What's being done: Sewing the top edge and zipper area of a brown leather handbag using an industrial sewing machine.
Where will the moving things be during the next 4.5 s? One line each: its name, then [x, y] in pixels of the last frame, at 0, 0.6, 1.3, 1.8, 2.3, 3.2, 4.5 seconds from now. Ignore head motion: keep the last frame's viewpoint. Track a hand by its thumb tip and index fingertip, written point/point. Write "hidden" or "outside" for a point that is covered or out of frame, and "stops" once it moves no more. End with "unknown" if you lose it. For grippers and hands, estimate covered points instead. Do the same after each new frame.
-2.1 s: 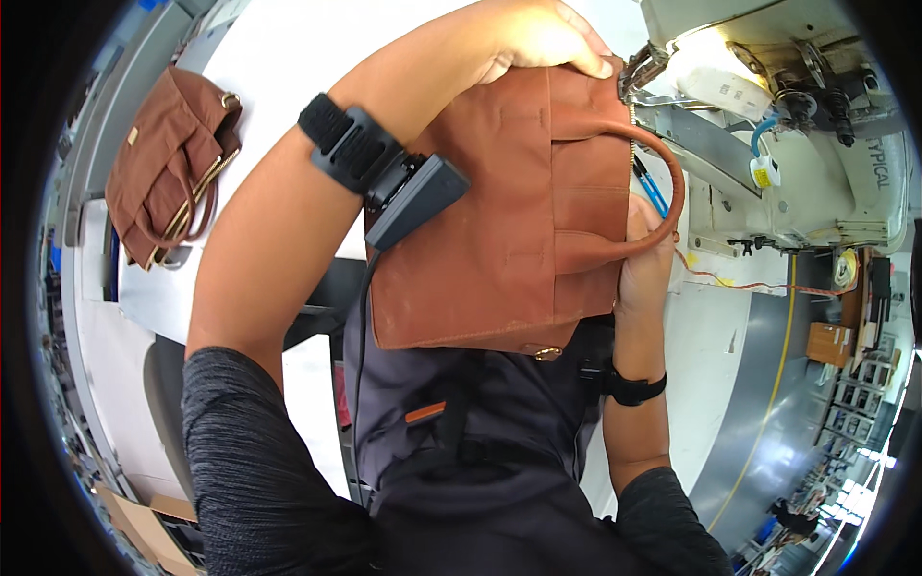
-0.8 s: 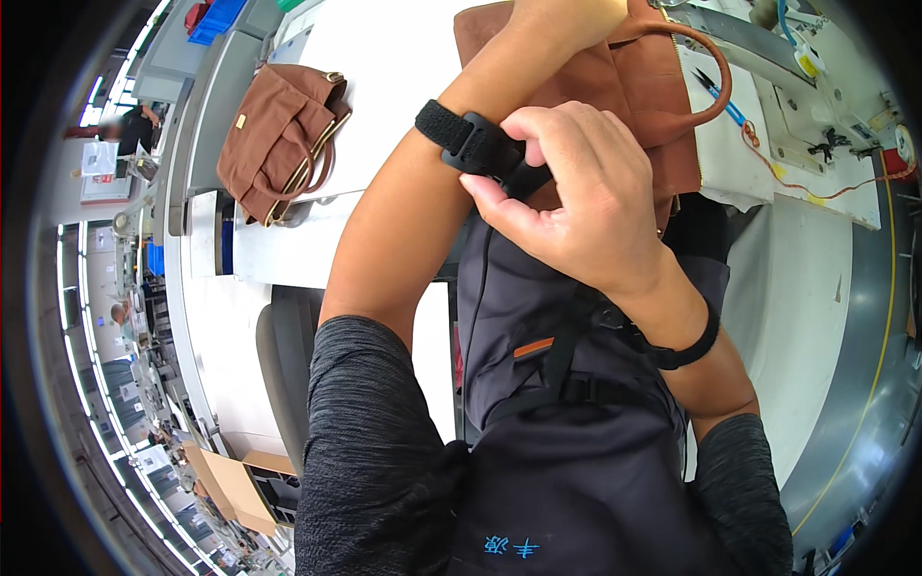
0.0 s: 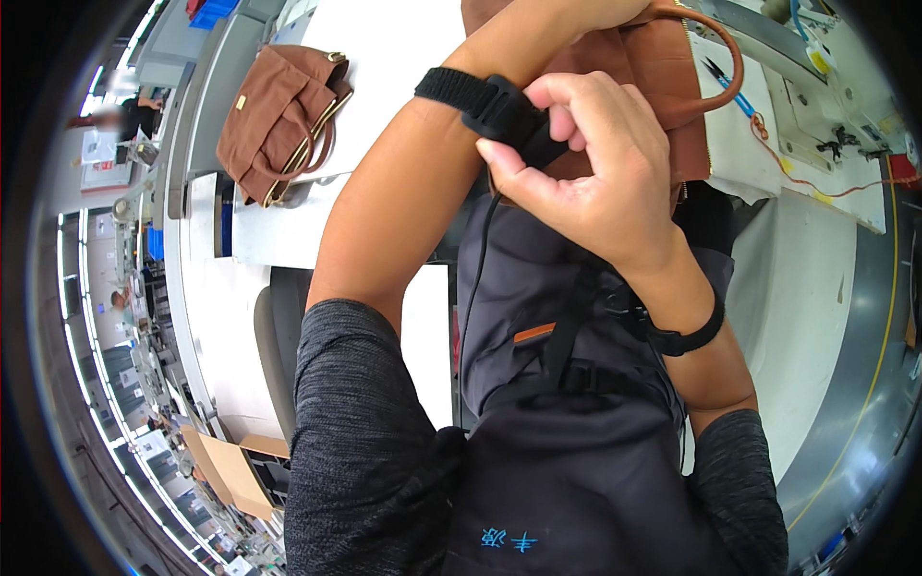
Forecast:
brown leather handbag: [634, 72] [627, 69] [632, 85] [562, 131] [640, 79] [583, 90] [622, 111]
left hand: outside outside outside outside [631, 109]/[646, 91] [730, 138]/[739, 100] [663, 162]/[673, 165]
right hand: [499, 147]/[538, 106] [489, 152]/[526, 110] [483, 150]/[514, 113] [599, 123]/[621, 88] [719, 128]/[704, 124] [693, 110]/[668, 103] [703, 156]/[675, 172]

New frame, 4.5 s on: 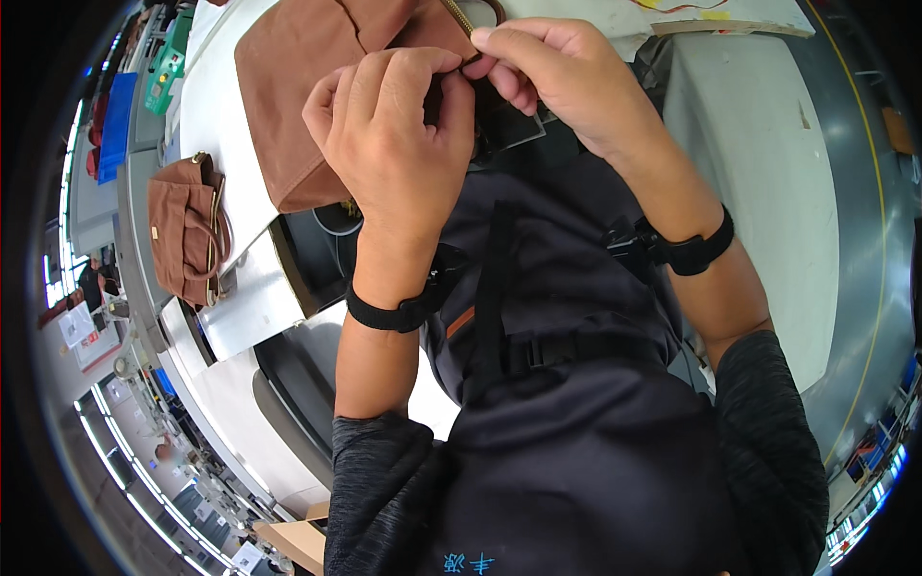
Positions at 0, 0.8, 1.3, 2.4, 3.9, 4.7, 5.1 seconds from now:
brown leather handbag: [339, 65] [355, 59] [358, 57] [368, 45] outside outside outside
left hand: [446, 73]/[446, 68] [453, 84]/[457, 76] [447, 90]/[456, 79] [428, 69]/[421, 48] [413, 22]/outside outside outside
right hand: [473, 36]/[469, 72] [470, 51]/[473, 82] [468, 49]/[475, 85] [450, 58]/[457, 89] [455, 52]/[455, 107] outside/[429, 47] outside/[427, 33]

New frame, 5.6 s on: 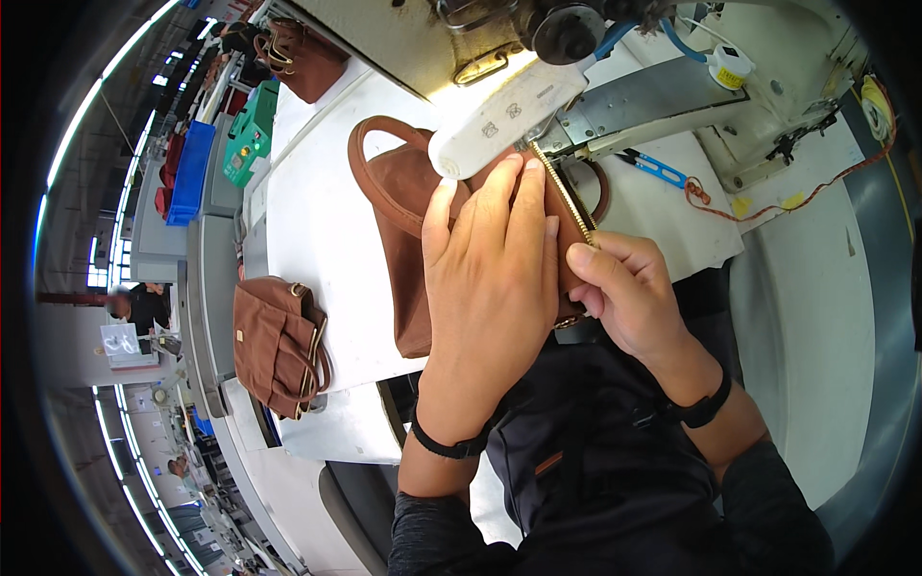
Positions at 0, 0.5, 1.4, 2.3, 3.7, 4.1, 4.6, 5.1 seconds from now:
brown leather handbag: [447, 216] [429, 205] [429, 189] [424, 190] [407, 171] [414, 166] [409, 171] [406, 180]
left hand: [542, 220]/[537, 167] [527, 225]/[539, 166] [556, 226]/[524, 169] [519, 196]/[524, 181] [510, 164]/[511, 152] [512, 163]/[512, 153] [512, 159]/[512, 153] [509, 156]/[510, 149]
right hand: [574, 244]/[576, 290] [554, 210]/[553, 249] [544, 154]/[538, 181] [540, 177]/[531, 201] [545, 155]/[529, 178] [545, 112]/[540, 131] stops

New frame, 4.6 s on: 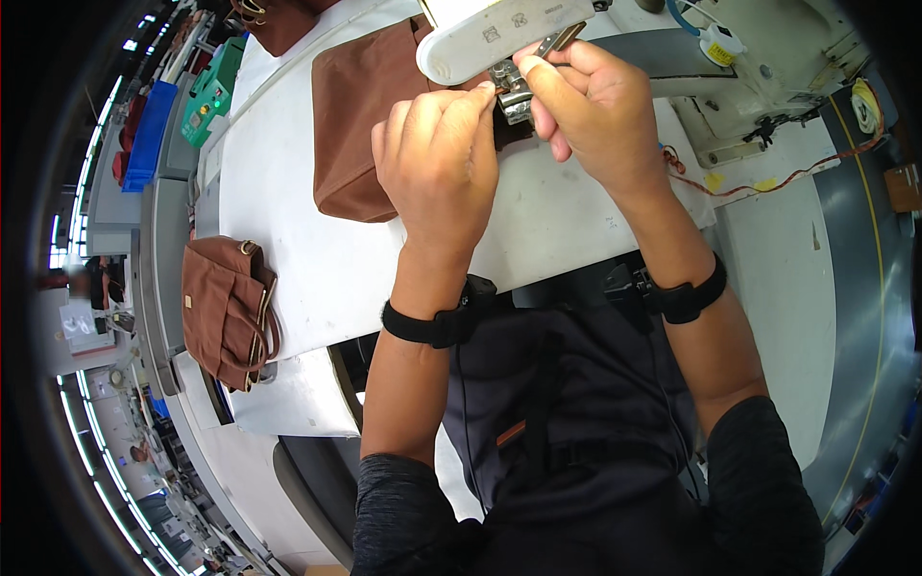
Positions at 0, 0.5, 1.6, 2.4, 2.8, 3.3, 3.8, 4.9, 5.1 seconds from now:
brown leather handbag: [377, 108] [373, 118] [410, 133] [455, 231] [492, 250] [488, 246] [488, 235] [488, 232] [492, 227]
left hand: [489, 104]/[491, 96] [486, 100]/[489, 93] [370, 194]/[361, 175] [470, 95]/[467, 101] [470, 100]/[472, 104] [477, 97]/[480, 96] [491, 119]/[474, 127] [519, 108]/[490, 93] [510, 112]/[476, 102]
right hand: [527, 62]/[522, 80] [526, 59]/[525, 80] [526, 51]/[530, 90] [552, 131]/[538, 136] [547, 134]/[515, 126] [547, 135]/[521, 126] [539, 125]/[528, 118] [548, 86]/[551, 78] [545, 82]/[549, 75]

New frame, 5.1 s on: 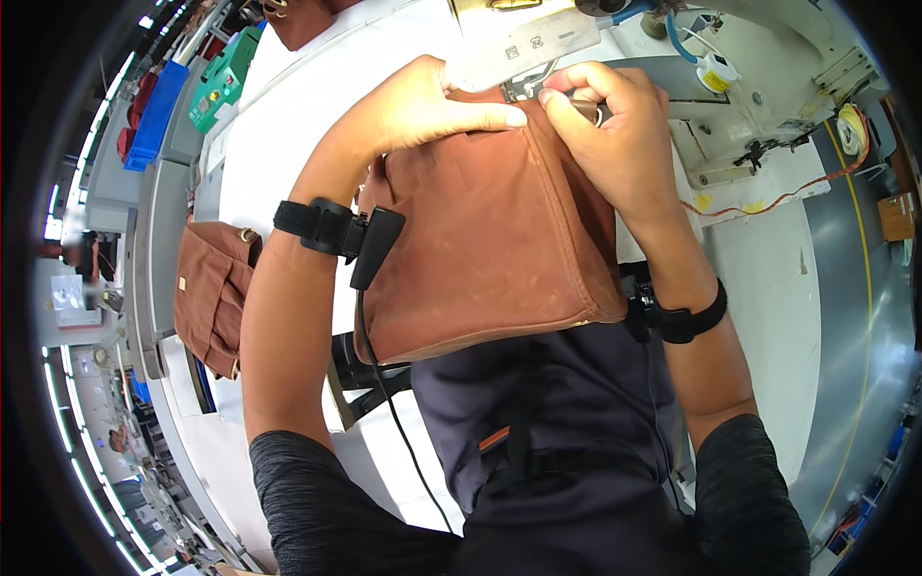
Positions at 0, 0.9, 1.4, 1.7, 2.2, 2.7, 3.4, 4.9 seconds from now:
brown leather handbag: [490, 230] [499, 225] [487, 230] [485, 221] [478, 220] [414, 129] [417, 140] [413, 142]
left hand: [515, 123]/[484, 112] [411, 277]/[391, 276] [332, 346]/[465, 410] [373, 321]/[443, 388] [395, 324]/[445, 347] [474, 212]/[477, 146] [477, 171]/[503, 120] [515, 187]/[504, 110]
right hand: [550, 98]/[555, 93] [543, 91]/[554, 89] [545, 85]/[553, 81] [547, 98]/[548, 99] [546, 101]/[554, 103] [530, 141]/[513, 148] [553, 91]/[522, 153] [535, 123]/[512, 134]

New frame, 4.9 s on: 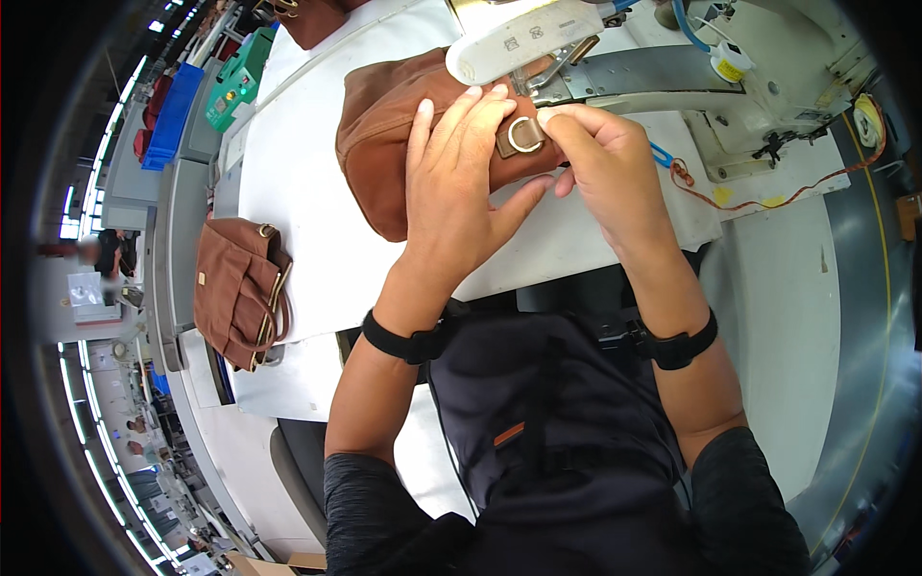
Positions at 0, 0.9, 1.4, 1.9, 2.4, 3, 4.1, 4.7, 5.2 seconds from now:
brown leather handbag: [425, 137] [438, 137] [430, 128] [429, 111] [449, 117] [442, 130] [431, 98] [423, 102] [420, 94]
left hand: [529, 180]/[515, 103] [519, 133]/[501, 133] [511, 111]/[499, 115] [498, 86]/[492, 86] [502, 165]/[521, 127] [512, 182]/[525, 117] [508, 154]/[529, 104] [512, 156]/[532, 109] [519, 153]/[529, 106]
right hand: [547, 115]/[525, 127] [542, 148]/[523, 157] [540, 126]/[523, 132] [535, 108]/[516, 120] [536, 151]/[533, 144] [555, 131]/[535, 142] [577, 90]/[553, 87] [553, 90]/[563, 84] [555, 89]/[567, 82]

